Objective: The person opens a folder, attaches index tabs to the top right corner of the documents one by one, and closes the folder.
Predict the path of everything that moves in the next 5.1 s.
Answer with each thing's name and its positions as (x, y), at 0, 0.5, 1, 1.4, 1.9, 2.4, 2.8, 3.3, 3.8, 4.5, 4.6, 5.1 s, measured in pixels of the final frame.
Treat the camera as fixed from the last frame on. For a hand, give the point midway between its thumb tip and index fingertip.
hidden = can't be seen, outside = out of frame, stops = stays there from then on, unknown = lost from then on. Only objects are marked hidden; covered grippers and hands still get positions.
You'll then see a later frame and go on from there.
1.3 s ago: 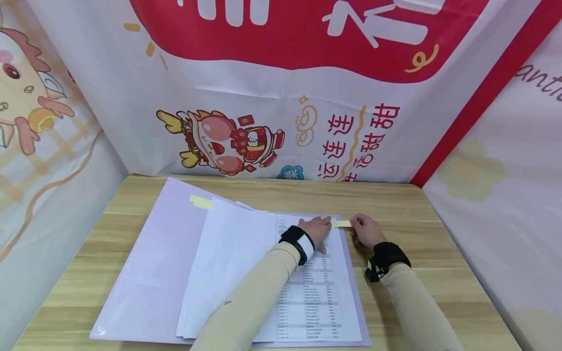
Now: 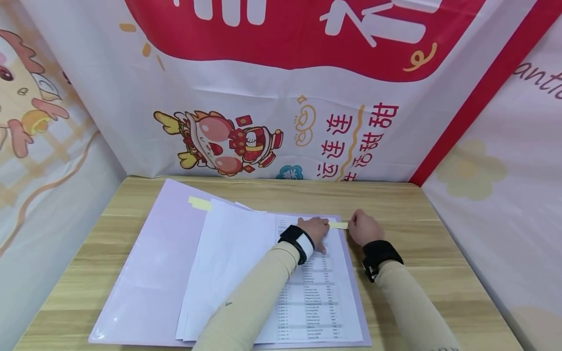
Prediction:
right hand: (349, 222) (338, 224) stops

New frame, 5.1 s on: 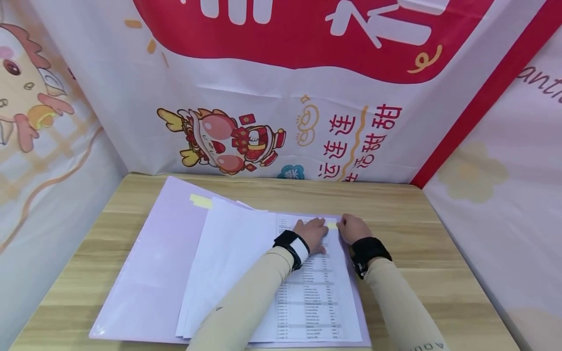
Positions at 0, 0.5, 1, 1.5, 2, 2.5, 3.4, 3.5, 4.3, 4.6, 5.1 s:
yellow index tab: (333, 225) (333, 226) (335, 227) (345, 227) stops
left hand: (322, 241) (323, 246) (322, 267) (329, 295) (330, 327) (321, 312) (320, 308) (320, 308) (322, 311) (328, 316) (328, 320)
right hand: (336, 225) (337, 225) (336, 225) (341, 232) (348, 277) (354, 305) (348, 305) (348, 305) (344, 290) (341, 295) (339, 290)

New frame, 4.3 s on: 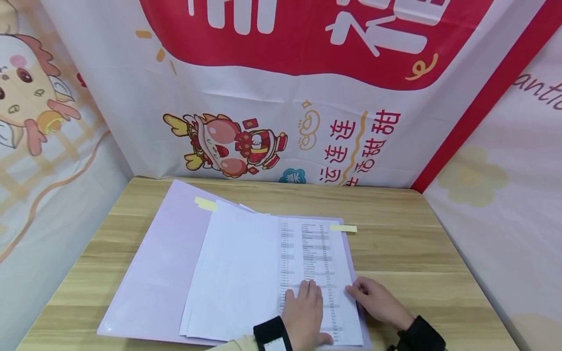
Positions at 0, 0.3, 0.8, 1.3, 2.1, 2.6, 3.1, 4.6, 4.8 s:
printed document page: (315, 276) (316, 276) (315, 276) (315, 273) (314, 271) (305, 266) (278, 262) (233, 272) (233, 268)
right hand: (344, 291) (341, 296) (339, 291) (344, 283) (341, 257) (323, 244) (293, 236) (260, 251) (260, 252)

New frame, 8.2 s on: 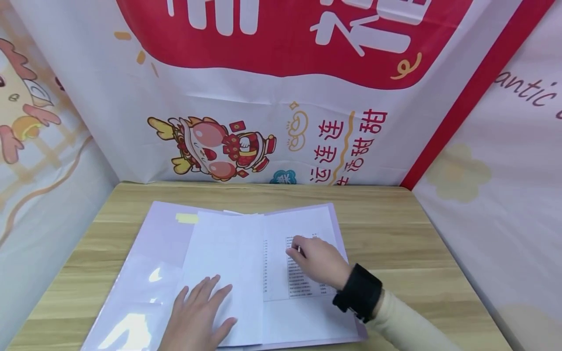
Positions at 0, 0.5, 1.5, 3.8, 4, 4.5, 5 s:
pad of yellow index tabs: hidden hidden hidden hidden (306, 344) (319, 291) (309, 276)
left hand: (229, 304) (267, 310) (277, 326) (277, 324) (278, 323) (280, 310) (295, 266)
right hand: (284, 255) (315, 304) outside outside (318, 347) (330, 296) (320, 280)

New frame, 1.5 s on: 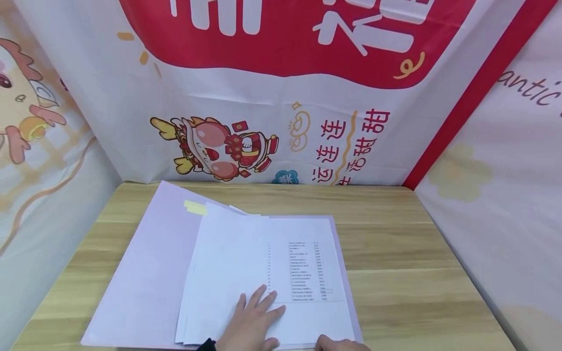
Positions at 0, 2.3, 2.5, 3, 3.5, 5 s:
pad of yellow index tabs: hidden hidden (309, 344) (322, 291) (313, 276) (311, 272)
left hand: (280, 326) (280, 324) (281, 323) (283, 310) (298, 266) (297, 263)
right hand: outside outside (321, 347) (333, 296) (324, 280) (321, 273)

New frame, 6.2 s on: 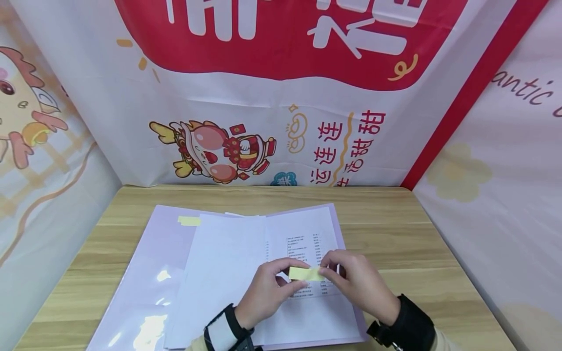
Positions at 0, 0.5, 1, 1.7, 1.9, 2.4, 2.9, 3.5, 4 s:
yellow index tab: hidden hidden (308, 272) (309, 270) (307, 271) (309, 272) (315, 273) (321, 274) (323, 275)
right hand: (314, 272) (314, 271) (312, 269) (310, 266) (311, 269) (317, 273) (322, 275) (331, 278) (335, 278)

